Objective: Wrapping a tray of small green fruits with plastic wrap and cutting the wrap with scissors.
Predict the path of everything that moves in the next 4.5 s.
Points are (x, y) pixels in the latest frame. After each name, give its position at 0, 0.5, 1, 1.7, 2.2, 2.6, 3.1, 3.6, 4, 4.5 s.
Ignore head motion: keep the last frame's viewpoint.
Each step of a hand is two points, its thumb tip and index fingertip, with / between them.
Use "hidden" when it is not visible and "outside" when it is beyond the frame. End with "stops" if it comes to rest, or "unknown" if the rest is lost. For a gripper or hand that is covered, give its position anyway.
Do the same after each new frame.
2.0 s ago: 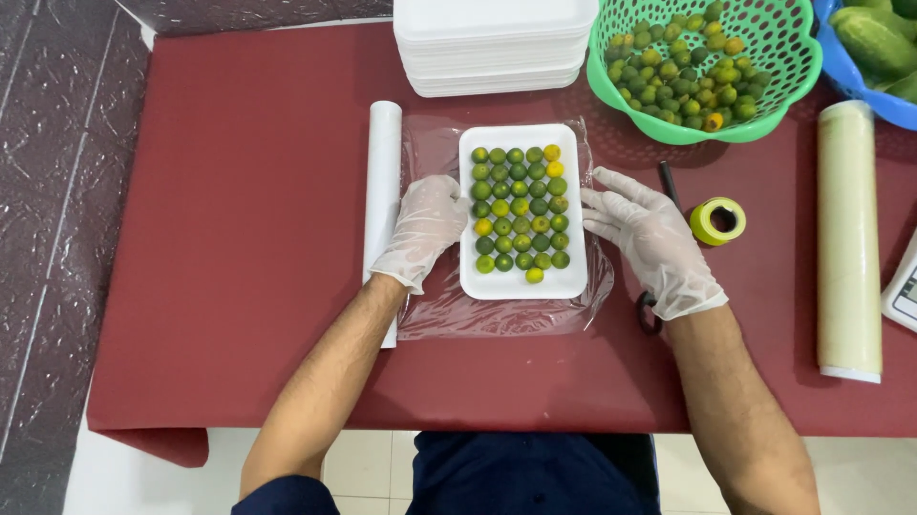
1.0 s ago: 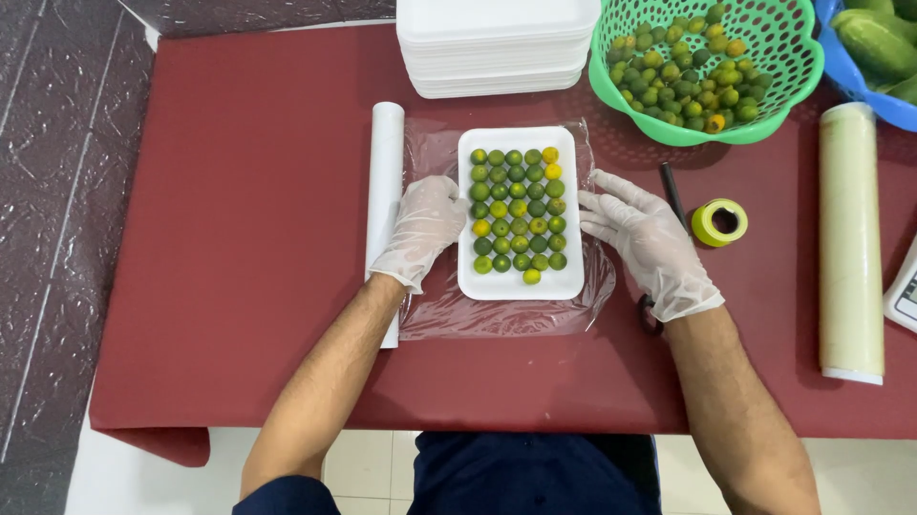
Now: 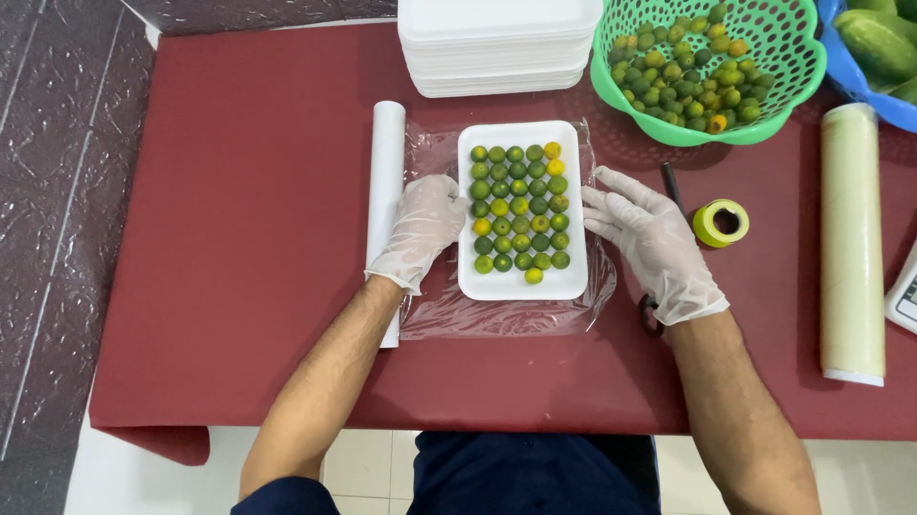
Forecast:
white roll of plastic wrap: (383, 222) (383, 222) (383, 222) (383, 222) (383, 222) (385, 225) (381, 223) (359, 213) (358, 208) (406, 204)
white foam tray of small green fruits: (521, 210) (518, 216) (516, 218) (516, 219) (500, 226) stops
left hand: (461, 202)/(461, 199) (457, 202)/(457, 200) (457, 204)/(456, 202) (455, 203)/(455, 202) (454, 200)/(451, 194) (402, 207)/(361, 187) (401, 213)/(372, 206) (381, 203)/(349, 188) (389, 190)/(362, 172) (441, 191)/(392, 151)
right hand: (605, 194)/(599, 167) (600, 199)/(594, 174) (598, 200)/(592, 176) (596, 202)/(589, 177) (595, 202)/(591, 176) (580, 215)/(586, 176) (568, 226)/(571, 191) (547, 228)/(546, 200) (541, 221)/(538, 198) (469, 185)/(464, 176)

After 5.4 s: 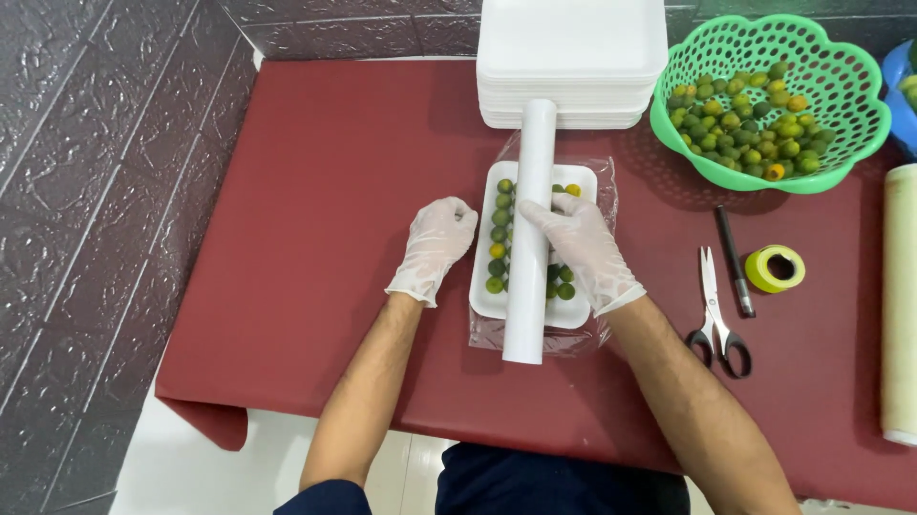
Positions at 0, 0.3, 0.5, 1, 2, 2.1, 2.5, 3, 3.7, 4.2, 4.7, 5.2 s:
white roll of plastic wrap: (532, 230) (534, 234) (535, 233) (560, 236) (610, 231) (614, 232) (629, 234) (633, 237) (640, 244) stops
left hand: (474, 216)/(473, 217) (481, 224)/(480, 232) (481, 225)/(483, 232) (478, 230)/(479, 236) stops
right hand: (517, 202)/(535, 201) (521, 203)/(539, 204) (521, 203)/(541, 204) (536, 207)/(562, 206) (572, 199)/(601, 202) (581, 197)/(609, 198) (595, 206)/(621, 198) (621, 198)/(646, 161) (613, 213)/(629, 180) (614, 215)/(628, 185) (619, 220)/(628, 185) (624, 213)/(625, 183)

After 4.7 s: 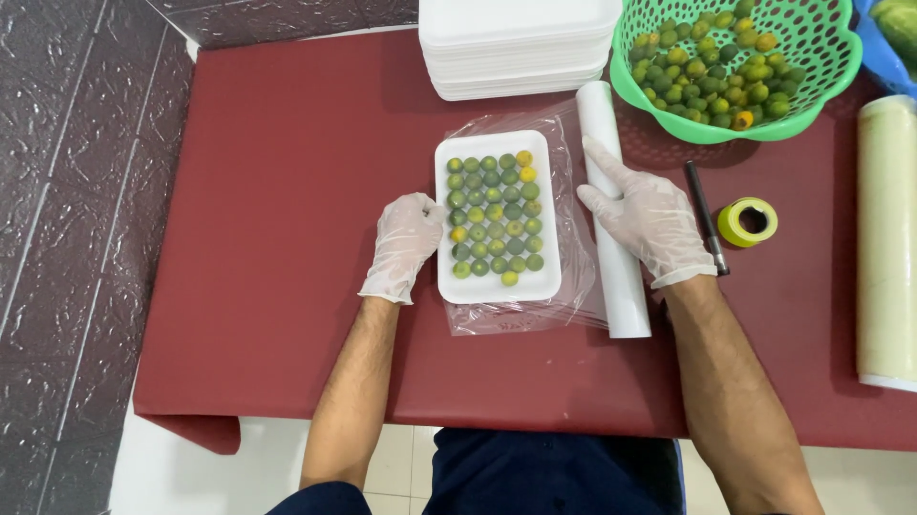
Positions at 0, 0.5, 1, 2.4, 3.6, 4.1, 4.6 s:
left hand: (437, 213)/(440, 219) (437, 213)/(439, 218) (545, 181)/(546, 151) (561, 176)/(557, 150) (567, 212)/(563, 171) (568, 236)/(563, 198) (566, 242)/(569, 225)

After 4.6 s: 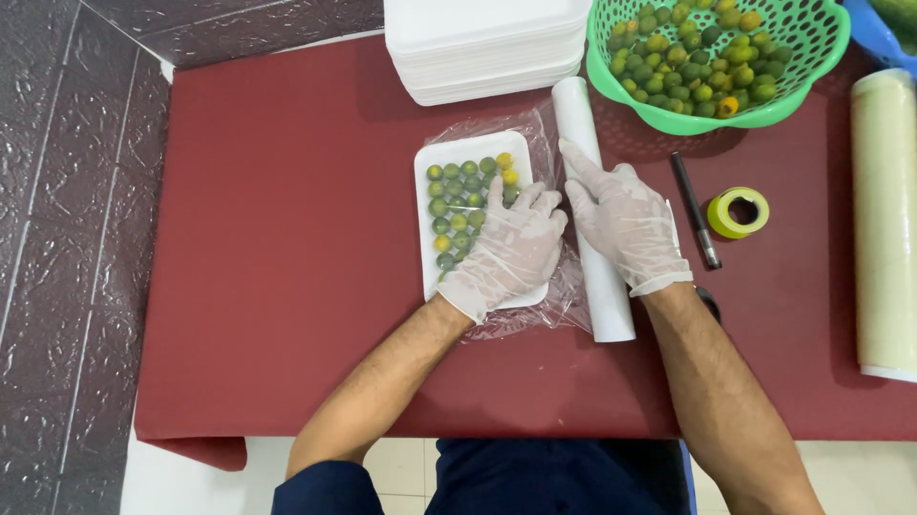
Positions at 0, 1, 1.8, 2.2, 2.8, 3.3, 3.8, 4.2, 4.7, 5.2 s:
black-handled scissors: (702, 296) (702, 296) (702, 296) (702, 296) (702, 296) (702, 296) (702, 296) (667, 277) (672, 308) (632, 404)
left hand: (555, 244)/(557, 226) (560, 285)/(556, 254) (561, 300)/(561, 255) (559, 310)/(566, 265) (580, 298)/(580, 245) (581, 304)/(583, 243) (584, 307)/(589, 241) (588, 308)/(588, 235) (590, 311)/(591, 230) (589, 320)/(591, 231)
right hand: (569, 186)/(565, 154) (567, 190)/(564, 156) (568, 191)/(569, 157) (565, 202)/(578, 148) (570, 210)/(591, 151) (575, 209)/(585, 159) (607, 212)/(629, 167) (666, 311)/(671, 275) (682, 335)/(681, 281) (648, 442)/(638, 374)

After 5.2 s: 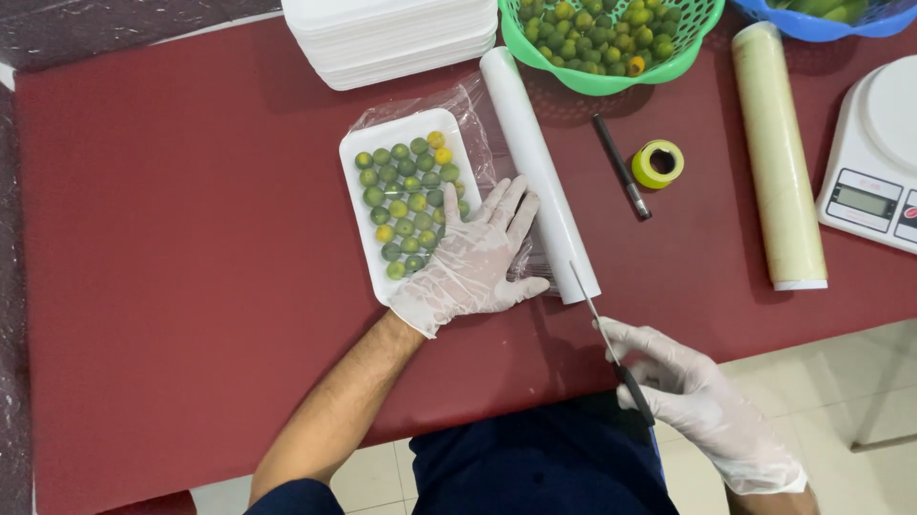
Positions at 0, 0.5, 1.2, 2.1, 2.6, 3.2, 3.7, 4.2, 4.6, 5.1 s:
black-handled scissors: (610, 348) (600, 367) (595, 356) (592, 352) (589, 345) (583, 335) (576, 324) (570, 311) (565, 302) (557, 290)
right hand: (621, 387)/(599, 326) (620, 408)/(593, 353) (616, 394)/(591, 342) (619, 393)/(589, 339) (620, 389)/(588, 333) (601, 375)/(581, 320) (594, 362)/(583, 312) (593, 349)/(582, 304) (589, 335)/(577, 295) (579, 320)/(570, 281)

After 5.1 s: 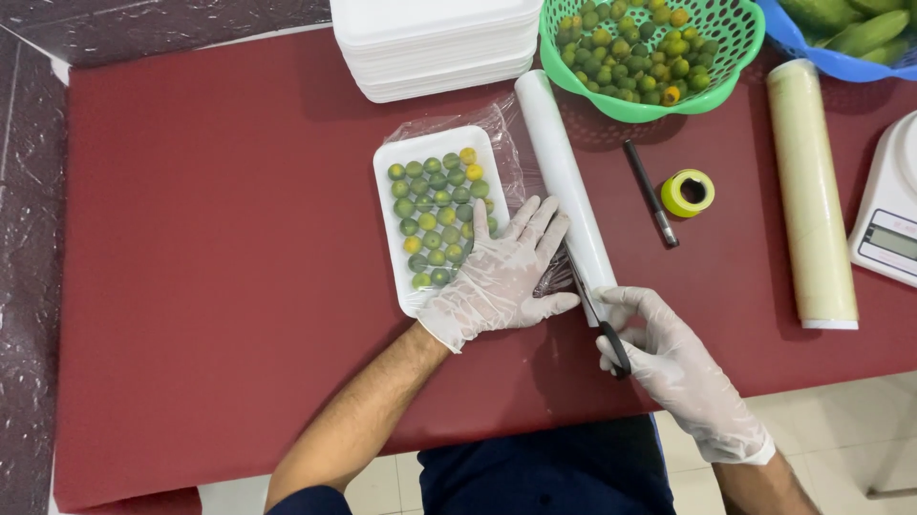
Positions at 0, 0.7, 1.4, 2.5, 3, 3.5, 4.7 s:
black-handled scissors: (595, 310) (585, 288) (575, 262) (559, 213) (553, 195) (546, 179) (532, 135)
left hand: (577, 300)/(564, 218) (576, 297)/(549, 205) (579, 294)/(546, 203) (576, 293)/(547, 207) stops
right hand: (603, 341)/(595, 300) (577, 312)/(588, 275) (563, 281)/(575, 245) (555, 227)/(564, 193) (550, 210)/(558, 175) (541, 190)/(552, 159) (530, 143)/(541, 115)

